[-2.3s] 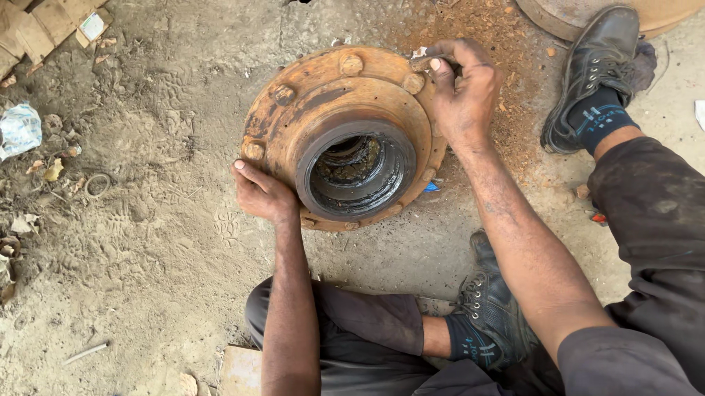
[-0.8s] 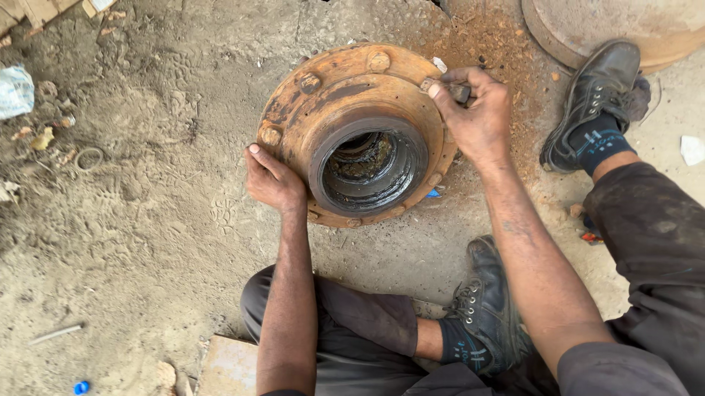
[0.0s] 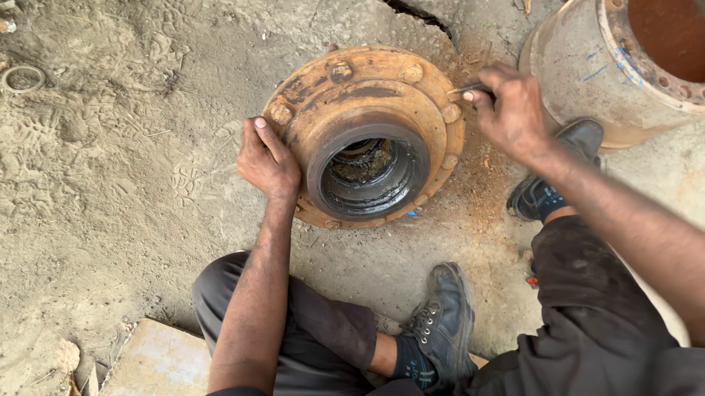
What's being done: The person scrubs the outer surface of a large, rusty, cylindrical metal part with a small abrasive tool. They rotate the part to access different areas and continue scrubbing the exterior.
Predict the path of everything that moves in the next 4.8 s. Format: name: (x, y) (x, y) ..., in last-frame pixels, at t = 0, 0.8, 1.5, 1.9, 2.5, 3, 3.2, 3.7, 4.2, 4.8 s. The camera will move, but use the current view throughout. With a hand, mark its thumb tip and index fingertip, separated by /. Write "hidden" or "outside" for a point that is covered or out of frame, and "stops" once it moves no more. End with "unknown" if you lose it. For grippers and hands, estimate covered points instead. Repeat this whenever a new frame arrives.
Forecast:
small flat abrasive scraper: (469, 89) (454, 96) (466, 88) (451, 95) (454, 89) (451, 98) (465, 86) (450, 92) (446, 88) (458, 85)
right hand: (475, 87)/(469, 87) (480, 105)/(461, 88) (469, 90)/(461, 84) (474, 103)/(460, 84) (469, 94)/(460, 86) (470, 102)/(460, 96) (473, 94)/(469, 88) (467, 99)/(459, 94) (467, 92)/(455, 84) (473, 93)/(462, 94)

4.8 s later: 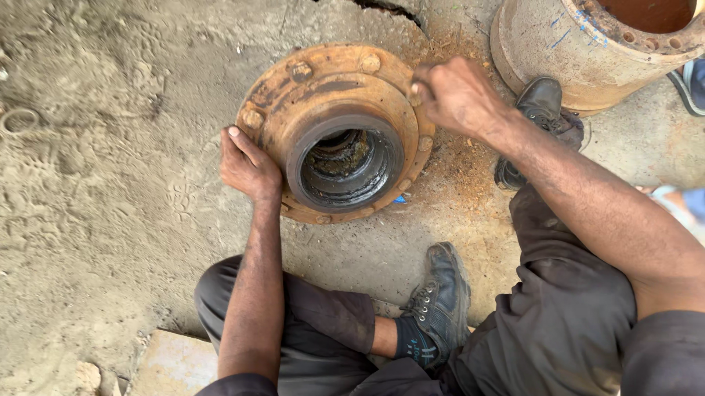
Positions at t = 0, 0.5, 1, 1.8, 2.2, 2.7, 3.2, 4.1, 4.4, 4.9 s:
rusty metal wheel hub: (335, 133) (337, 134) (336, 135) (337, 135) (335, 140) (335, 139) (330, 150) (325, 189) (325, 189) (325, 201)
small flat abrasive scraper: (418, 80) (416, 81) (417, 81) (409, 87) (426, 79) (424, 82) (440, 105) (643, 236) (510, 235) (370, 233)
left hand: (234, 132)/(246, 142) (233, 132)/(247, 142) (232, 130)/(247, 142) (230, 133)/(245, 145) (229, 138)/(245, 148) (227, 138)/(242, 150) (222, 140)/(233, 147) (81, 184)/(96, 181) (103, 237)/(96, 214) (276, 167)/(252, 150)
right hand: (432, 85)/(424, 88) (431, 86)/(427, 89) (423, 87)/(420, 87) (440, 94)/(413, 77) (459, 86)/(432, 69) (439, 85)/(435, 87) (456, 119)/(452, 116) (680, 283)/(685, 227) (394, 266)/(413, 236) (322, 249)/(334, 219)

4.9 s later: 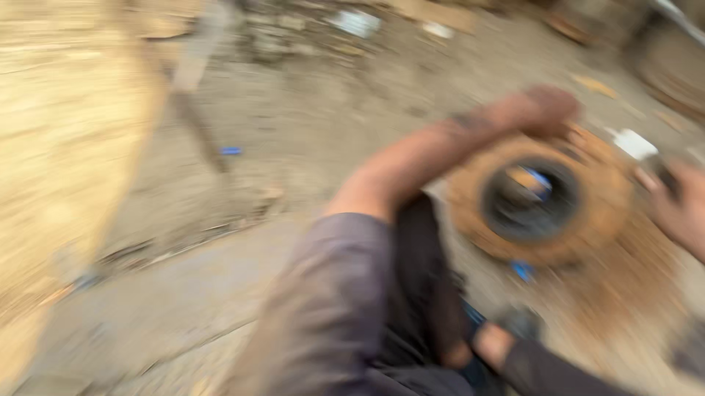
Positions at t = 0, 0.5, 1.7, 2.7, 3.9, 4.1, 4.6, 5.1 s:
rusty metal wheel hub: (540, 196) (555, 179) (558, 180) (582, 179) (582, 170) stops
small flat abrasive scraper: (663, 176) (621, 266) (658, 241) (671, 245) (666, 241) (681, 247) (664, 252) (645, 228)
left hand: (570, 136)/(558, 122) (597, 120)/(583, 96) (591, 99)/(571, 109) (603, 102)/(585, 105) (603, 95)/(589, 97) (602, 97)/(588, 99) stops
right hand: (621, 162)/(635, 160) (642, 255)/(632, 256) (661, 237)/(658, 243) (668, 242)/(677, 240) (658, 234)/(659, 235) (672, 236)/(671, 236) (655, 240)/(656, 248) (644, 230)/(635, 231)

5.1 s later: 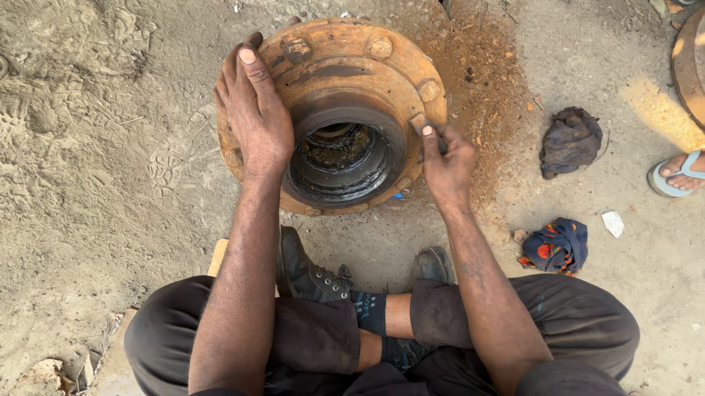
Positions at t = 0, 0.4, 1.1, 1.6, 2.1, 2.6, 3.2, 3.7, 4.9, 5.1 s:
rusty metal wheel hub: (332, 117) (335, 115) (343, 116) (341, 120) (339, 121) (340, 127) (338, 125) (338, 124) (344, 124) (345, 122)
small flat abrasive scraper: (425, 129) (420, 139) (427, 134) (422, 127) (419, 117) (414, 112) (409, 108) (410, 109) (412, 106) (415, 117)
right hand: (426, 134)/(420, 137) (422, 140)/(409, 143) (428, 135)/(414, 141) (424, 129)/(414, 142) (423, 125)/(412, 140) (418, 119)/(408, 134) (415, 114)/(405, 125) (418, 117)/(410, 127) (415, 113)/(405, 127) (419, 121)/(408, 136)

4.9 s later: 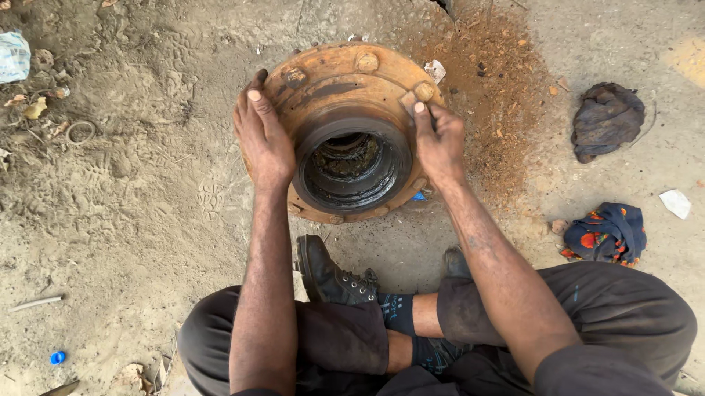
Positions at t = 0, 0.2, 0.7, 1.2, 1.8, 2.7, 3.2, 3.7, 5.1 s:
small flat abrasive scraper: (413, 105) (418, 115) (408, 102) (412, 113) (411, 119) (412, 118) (412, 119) (413, 118) (397, 92)
right hand: (417, 111)/(409, 125) (422, 118)/(414, 134) (413, 108)/(406, 116) (418, 117)/(411, 125) (413, 120)/(409, 127) (416, 120)/(410, 119) (416, 121)/(410, 118) (415, 120)/(411, 125) (405, 95)/(408, 107)

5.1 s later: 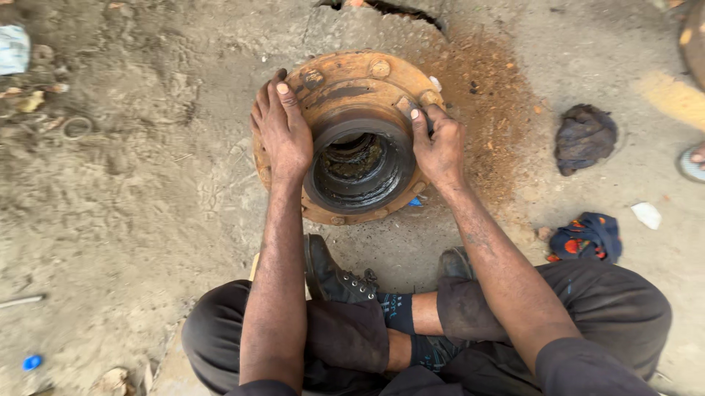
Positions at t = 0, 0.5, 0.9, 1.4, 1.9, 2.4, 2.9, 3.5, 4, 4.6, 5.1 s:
rusty metal wheel hub: (350, 137) (332, 134) (324, 136) (325, 136) (321, 136) (320, 136) (321, 136) (321, 139) (322, 139) stops
small flat abrasive scraper: (409, 109) (405, 97) (405, 101) (408, 97) (401, 92) stops
left hand: (285, 89)/(281, 72) (279, 74)/(278, 66) (278, 72)/(275, 66) (272, 69)/(283, 69) (270, 67)/(281, 68) (268, 66)/(281, 65) (269, 68)/(280, 67) (266, 70)/(278, 67) (266, 71)/(281, 69) (269, 71)/(281, 66) (274, 70)/(278, 62)
right hand: (416, 112)/(418, 123) (410, 101)/(410, 108) (397, 106)/(403, 103) (407, 103)/(408, 102) (428, 111)/(421, 83) (400, 99)/(402, 112) (421, 93)/(410, 78) (429, 96)/(415, 84) (399, 100)/(399, 115) (404, 103)/(411, 104) (416, 98)/(416, 96)

